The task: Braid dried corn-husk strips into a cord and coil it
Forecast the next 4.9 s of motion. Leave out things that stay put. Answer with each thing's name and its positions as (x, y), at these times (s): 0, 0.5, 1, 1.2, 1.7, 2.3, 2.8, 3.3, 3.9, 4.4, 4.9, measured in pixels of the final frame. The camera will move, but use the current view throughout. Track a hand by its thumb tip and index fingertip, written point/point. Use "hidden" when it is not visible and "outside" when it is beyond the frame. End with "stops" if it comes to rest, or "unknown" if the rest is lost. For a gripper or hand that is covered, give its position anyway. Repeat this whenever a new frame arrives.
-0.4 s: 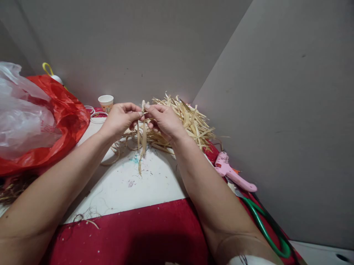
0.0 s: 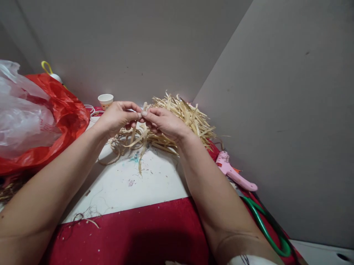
left hand: (145, 118)/(142, 114) (146, 124)/(142, 120) (145, 124)/(140, 122) (144, 120)/(139, 121) (143, 118)/(148, 119) (152, 105)/(145, 112) (150, 115)/(145, 109) (147, 118)/(145, 116) (143, 116)/(140, 117) (140, 116)/(138, 116) (136, 115)/(134, 111)
right hand: (136, 112)/(143, 121) (140, 118)/(150, 124) (143, 122)/(155, 128) (145, 118)/(150, 125) (145, 105)/(154, 119) (142, 109)/(152, 118) (143, 114)/(152, 120) (144, 118)/(150, 124) (139, 119)/(151, 124) (139, 117)/(148, 124) (140, 116)/(141, 117)

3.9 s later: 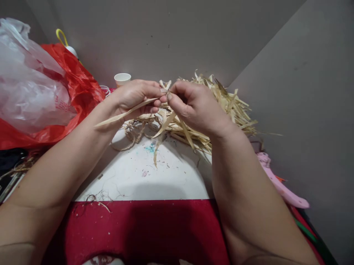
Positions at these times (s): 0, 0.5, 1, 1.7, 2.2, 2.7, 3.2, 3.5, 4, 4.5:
small bunch of corn-husk strips: (165, 102) (161, 101) (158, 103) (154, 102) (159, 105) (166, 108) (165, 110) (164, 112) (165, 118) (166, 119)
left hand: (166, 97)/(164, 97) (162, 96)/(161, 96) (157, 95)/(156, 89) (158, 89)/(152, 88) (163, 96)/(159, 92) (167, 101)/(168, 98) (166, 100)/(165, 99) (164, 105)/(163, 105) (171, 112)/(169, 110) (170, 112)/(169, 110)
right hand: (162, 100)/(177, 106) (161, 97)/(172, 106) (163, 96)/(163, 97) (160, 97)/(157, 102) (173, 80)/(173, 85) (167, 90)/(170, 91) (177, 75)/(175, 90) (176, 71)/(187, 103) (167, 87)/(184, 105) (191, 60)/(183, 100)

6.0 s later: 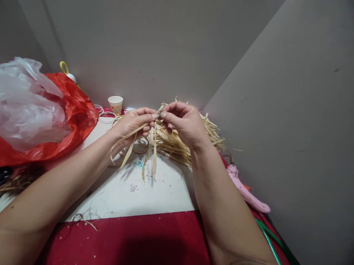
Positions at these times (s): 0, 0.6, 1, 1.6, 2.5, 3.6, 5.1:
left hand: (158, 117)/(157, 116) (161, 114)/(156, 115) (164, 118)/(158, 115) (161, 122)/(159, 118) (164, 117)/(157, 113) (160, 108)/(155, 111) (164, 104)/(153, 108)
right hand: (156, 114)/(164, 115) (157, 114)/(162, 113) (157, 116)/(162, 115) (155, 117)/(163, 117) (158, 114)/(164, 115) (160, 109)/(161, 98) (169, 96)/(165, 108)

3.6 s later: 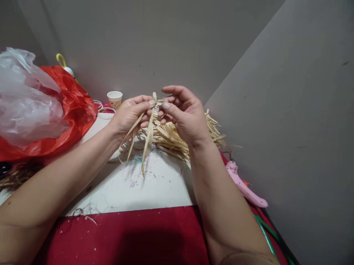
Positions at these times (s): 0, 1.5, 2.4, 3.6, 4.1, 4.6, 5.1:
small bunch of corn-husk strips: (152, 116) (153, 114) (154, 124) (154, 117) (151, 119) (151, 122) (155, 118)
left hand: (160, 102)/(155, 105) (165, 98)/(153, 102) (159, 115)/(157, 118) (162, 101)/(156, 106) (161, 106)/(156, 108) (164, 111)/(161, 113) (171, 100)/(161, 105)
right hand: (161, 103)/(161, 91) (170, 89)/(165, 102) (159, 110)/(160, 114) (161, 98)/(160, 101) (158, 105)/(159, 106) (159, 110)/(161, 100) (165, 99)/(167, 104)

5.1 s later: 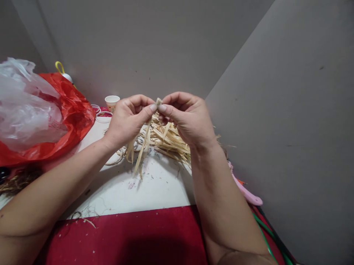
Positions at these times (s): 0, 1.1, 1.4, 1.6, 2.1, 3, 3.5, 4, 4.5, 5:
small bunch of corn-husk strips: (150, 121) (149, 125) (147, 119) (145, 118) (148, 120) (151, 121) (149, 122) (151, 122) (153, 129) (152, 128)
left hand: (164, 105)/(155, 110) (162, 111)/(156, 118) (162, 101)/(155, 113) (160, 97)/(153, 110) (163, 97)/(153, 110) (164, 101)/(157, 113) (167, 105)/(154, 120) (170, 103)/(157, 126) (177, 111)/(162, 118) (168, 115)/(157, 121)
right hand: (157, 104)/(161, 108) (156, 111)/(163, 111) (155, 107)/(163, 108) (155, 108)/(161, 107) (158, 104)/(159, 105) (159, 109)/(161, 105) (157, 113)/(160, 100) (161, 114)/(165, 115) (167, 104)/(171, 110) (163, 109)/(170, 105)

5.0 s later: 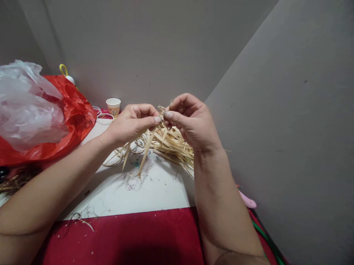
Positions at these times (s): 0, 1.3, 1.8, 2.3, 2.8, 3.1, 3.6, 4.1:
small bunch of corn-husk strips: (153, 131) (154, 133) (156, 134) (154, 137) (154, 139) (152, 137) (149, 134) (149, 133)
left hand: (169, 120)/(159, 125) (166, 128)/(159, 129) (165, 131)/(159, 128) (164, 133)/(159, 134) (166, 133)/(161, 131) (167, 132)/(158, 132) (162, 127)/(154, 129) (156, 125)/(155, 127)
right hand: (165, 114)/(171, 110) (163, 120)/(169, 118) (168, 119)/(170, 104) (164, 124)/(165, 110) (161, 125)/(161, 111) (157, 124)/(158, 113) (156, 124)/(160, 126) (155, 123)/(167, 128)

